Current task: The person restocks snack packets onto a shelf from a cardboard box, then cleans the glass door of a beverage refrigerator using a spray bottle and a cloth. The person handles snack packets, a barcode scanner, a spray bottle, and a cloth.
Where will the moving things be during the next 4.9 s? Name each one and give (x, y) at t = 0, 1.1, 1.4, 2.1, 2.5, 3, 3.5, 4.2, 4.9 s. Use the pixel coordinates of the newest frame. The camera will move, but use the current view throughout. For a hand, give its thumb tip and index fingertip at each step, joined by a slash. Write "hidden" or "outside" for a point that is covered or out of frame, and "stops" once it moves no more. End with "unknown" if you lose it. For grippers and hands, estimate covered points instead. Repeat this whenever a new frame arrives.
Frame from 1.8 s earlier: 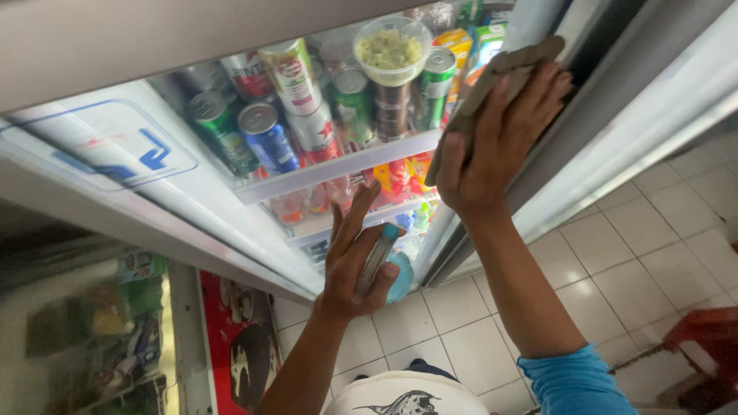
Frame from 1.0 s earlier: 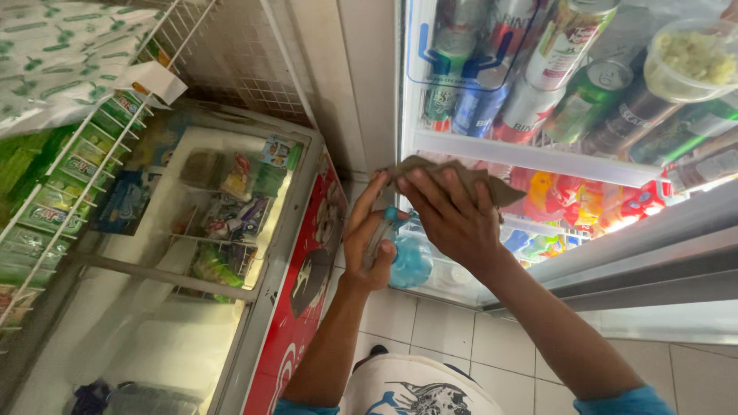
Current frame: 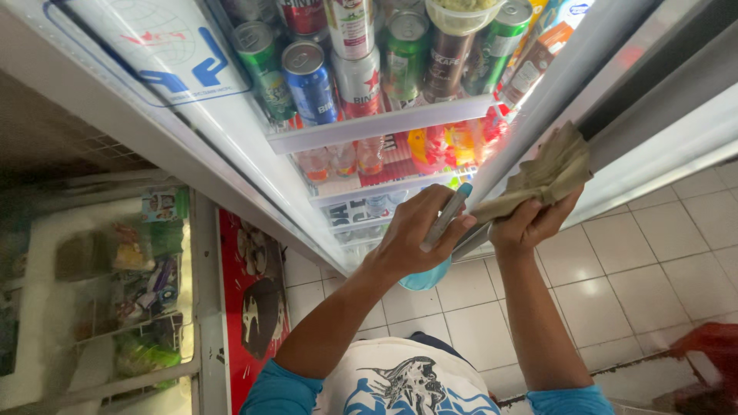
blue spray bottle: (429, 263) (289, 268) (343, 262) (429, 265) (428, 264) (308, 279) (301, 288) (350, 276) (410, 270)
tan wiping cloth: (544, 175) (338, 127) (343, 171) (478, 183) (482, 173) (335, 191) (370, 218) (396, 209) (463, 217)
left hand: (470, 220)/(459, 205) (265, 265)/(277, 236) (331, 258)/(334, 234) (440, 252)/(436, 234) (428, 252)/(429, 233) (289, 279)/(300, 256) (297, 274)/(305, 256) (343, 257)/(346, 242) (431, 236)/(429, 234)
right hand: (540, 199)/(583, 171) (300, 177)/(292, 147) (318, 215)/(301, 187) (456, 192)/(486, 170) (460, 182)/(497, 158) (293, 222)/(284, 195) (359, 225)/(367, 203) (368, 224)/(367, 211) (479, 218)/(491, 195)

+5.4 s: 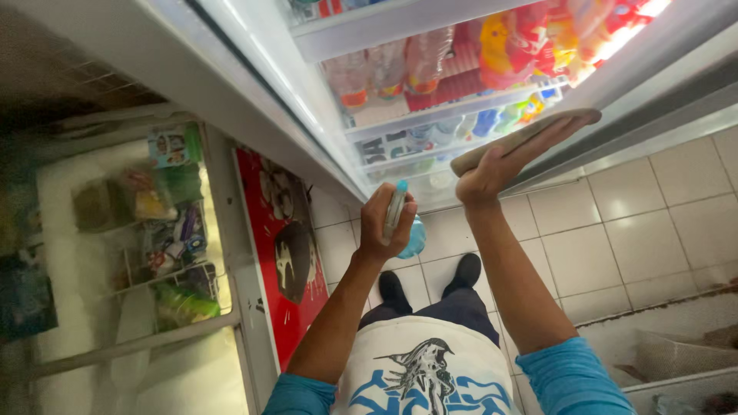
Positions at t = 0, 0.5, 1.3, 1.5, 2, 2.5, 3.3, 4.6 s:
blue spray bottle: (408, 233) (353, 232) (418, 231) (443, 220) (444, 215) (436, 211) (398, 229) (354, 242)
tan wiping cloth: (519, 138) (419, 175) (477, 154) (544, 145) (553, 129) (497, 162) (470, 165) (400, 174)
left hand: (414, 201)/(409, 195) (368, 229)/(359, 203) (427, 232)/(422, 208) (454, 226)/(448, 204) (453, 215)/(449, 195) (442, 216)/(441, 196) (406, 229)/(403, 210) (364, 239)/(357, 223)
right hand: (498, 152)/(568, 119) (386, 190)/(370, 180) (457, 160)/(466, 142) (535, 151)/(592, 127) (530, 151)/(587, 120) (535, 158)/(552, 150) (495, 160)/(530, 152) (356, 196)/(354, 179)

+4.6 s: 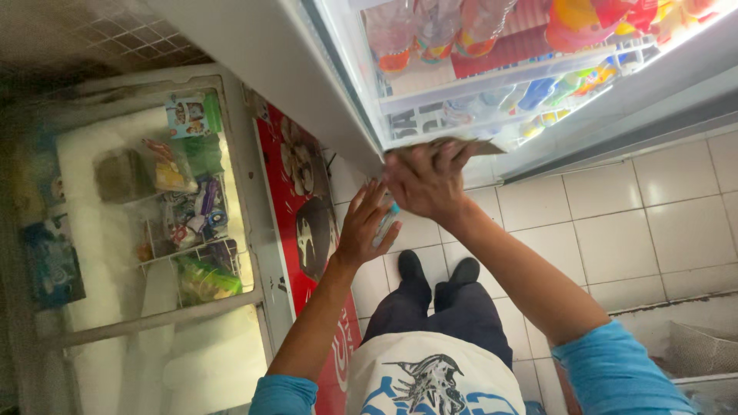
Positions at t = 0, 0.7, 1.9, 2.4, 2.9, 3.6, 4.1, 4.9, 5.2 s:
blue spray bottle: (387, 224) (445, 215) (409, 226) (467, 215) (441, 219) (477, 256) (378, 312) (290, 317) (281, 330)
tan wiping cloth: (444, 149) (501, 156) (443, 174) (540, 157) (485, 173) (554, 181) (372, 268) (233, 235) (193, 294)
left hand: (398, 221)/(391, 203) (456, 216)/(451, 200) (420, 219)/(410, 207) (476, 214)/(471, 203) (448, 216)/(441, 206) (488, 244)/(483, 229) (356, 271)/(354, 265) (243, 291)/(245, 296) (250, 318)/(232, 325)
right hand: (391, 173)/(391, 153) (455, 174)/(450, 161) (401, 189)/(402, 173) (504, 164)/(509, 151) (461, 180)/(489, 167) (562, 195)/(546, 185) (374, 261)/(363, 250) (234, 233)/(228, 219) (219, 314)/(188, 306)

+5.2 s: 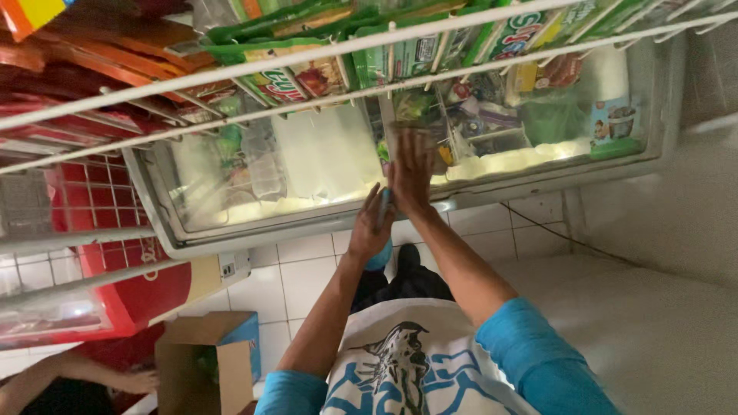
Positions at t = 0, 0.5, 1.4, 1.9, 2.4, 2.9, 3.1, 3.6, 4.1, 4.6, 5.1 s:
blue spray bottle: (379, 244) (394, 211) (444, 412) outside outside outside outside outside outside outside outside
tan wiping cloth: (413, 138) (443, 157) outside outside outside outside outside outside outside outside outside
left hand: (390, 209)/(383, 188) (400, 219)/(396, 196) outside outside outside outside outside outside outside outside outside
right hand: (389, 162)/(402, 134) (429, 187)/(429, 165) outside outside outside outside outside outside outside outside outside

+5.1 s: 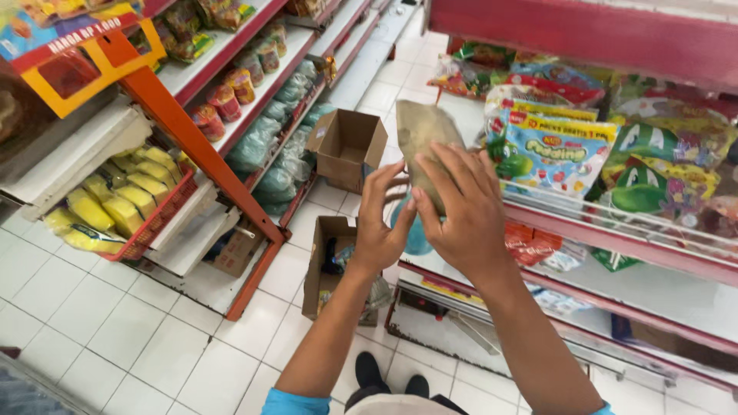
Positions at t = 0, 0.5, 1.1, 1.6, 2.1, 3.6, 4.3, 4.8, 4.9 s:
tan wiping cloth: (429, 144) (437, 172) stops
green checked cloth: (378, 293) (378, 293) (378, 293) (378, 293) (378, 293) (322, 243) (349, 244) (326, 257) (349, 254)
blue pudding packet: hidden hidden (348, 309) (348, 309) (351, 305) (305, 291) (312, 276) (321, 271) (323, 271)
red and white jelly packet: hidden hidden (327, 304) (327, 304) (355, 278) hidden (300, 250) (314, 250) (314, 245)
left hand: (411, 204)/(399, 167) (348, 235)/(359, 228) (318, 307)/(319, 303) (319, 283)/(321, 279) (321, 278)/(322, 275) (312, 272)/(321, 261) (309, 255)/(312, 246) (294, 234)/(318, 242) (290, 235)/(314, 241)
right hand: (414, 188)/(420, 154) (359, 262)/(358, 257) (345, 321)/(350, 310) (350, 287)/(364, 269) (352, 284)/(365, 284) (300, 256)/(307, 234) (330, 245)/(354, 229) (320, 260)/(330, 250) (345, 249)/(351, 244)

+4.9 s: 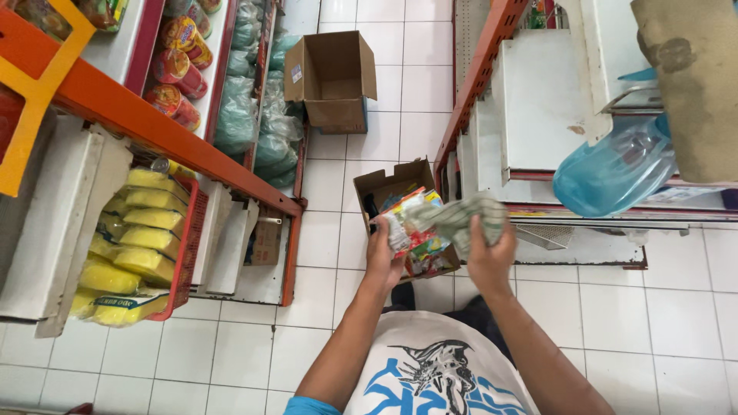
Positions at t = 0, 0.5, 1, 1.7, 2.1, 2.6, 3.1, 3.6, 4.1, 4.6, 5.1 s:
green checked cloth: (464, 218) (465, 238) (474, 256) (725, 310) outside outside outside outside outside outside outside
blue pudding packet: (431, 244) (422, 221) (433, 238) (737, 263) outside outside outside outside outside stops
red and white jelly packet: (411, 219) (387, 211) (405, 199) (707, 296) outside outside outside outside outside outside outside
left hand: (377, 217)/(401, 213) (373, 213)/(397, 204) (381, 207)/(401, 200) (669, 283)/(686, 261) outside outside outside outside outside outside outside
right hand: (472, 219)/(473, 209) (466, 246)/(467, 221) (464, 259)/(463, 246) (705, 293)/(731, 284) outside outside outside outside outside outside outside

